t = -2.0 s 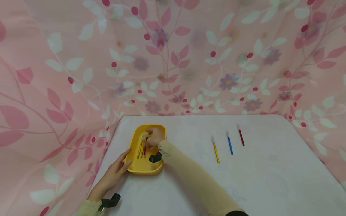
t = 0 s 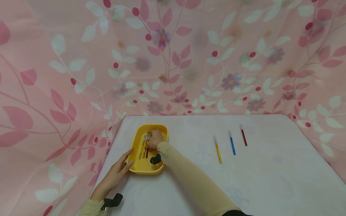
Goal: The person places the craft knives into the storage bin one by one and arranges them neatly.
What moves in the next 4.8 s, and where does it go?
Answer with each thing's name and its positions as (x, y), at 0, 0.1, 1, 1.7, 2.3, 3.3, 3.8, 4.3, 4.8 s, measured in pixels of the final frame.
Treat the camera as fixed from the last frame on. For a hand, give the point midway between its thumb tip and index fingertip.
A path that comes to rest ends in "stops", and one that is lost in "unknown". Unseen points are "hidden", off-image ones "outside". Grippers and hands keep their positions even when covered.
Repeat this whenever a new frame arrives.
right hand: (144, 140) (145, 140) (147, 127) (165, 121) (187, 121) (215, 132) (216, 139) (216, 143) (213, 143)

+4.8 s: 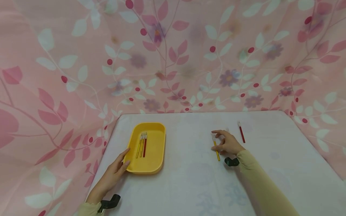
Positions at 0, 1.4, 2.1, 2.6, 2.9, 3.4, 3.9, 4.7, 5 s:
yellow craft knife: (217, 149) (218, 148) (217, 149) (215, 148) (212, 145) (201, 143) (190, 143) (176, 141) (169, 139)
right hand: (212, 141) (212, 142) (212, 143) (211, 140) (208, 138) (197, 135) (185, 135) (171, 132) (165, 131)

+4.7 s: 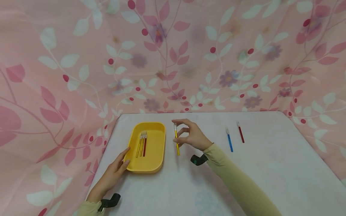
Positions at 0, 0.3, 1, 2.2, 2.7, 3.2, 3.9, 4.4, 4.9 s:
yellow craft knife: (177, 140) (170, 138) (155, 137) (141, 142) (139, 144) stops
right hand: (171, 132) (165, 130) (150, 130) (138, 137) (135, 137) (134, 139) (135, 138) (135, 135) (137, 132)

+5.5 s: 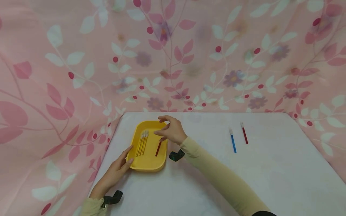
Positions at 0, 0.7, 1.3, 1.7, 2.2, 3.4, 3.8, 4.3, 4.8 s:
right hand: (154, 126) (177, 126) (201, 124) (216, 123) (228, 127) (231, 135) (230, 135) stops

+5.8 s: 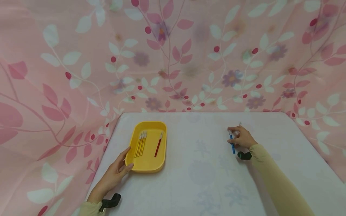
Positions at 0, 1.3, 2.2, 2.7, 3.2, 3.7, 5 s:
blue craft knife: (232, 142) (220, 137) (195, 133) (178, 134) (163, 136) (152, 137) (138, 144)
right hand: (228, 136) (215, 129) (190, 124) (173, 125) (158, 127) (148, 129) (136, 135)

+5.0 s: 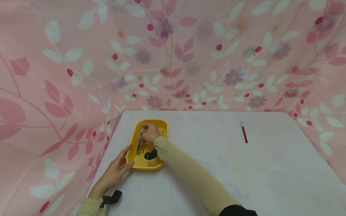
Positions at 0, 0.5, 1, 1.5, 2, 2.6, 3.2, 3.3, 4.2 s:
right hand: (137, 133) (136, 135) (136, 136) (136, 136) (137, 133) (138, 125) (160, 114) (164, 114) (216, 116)

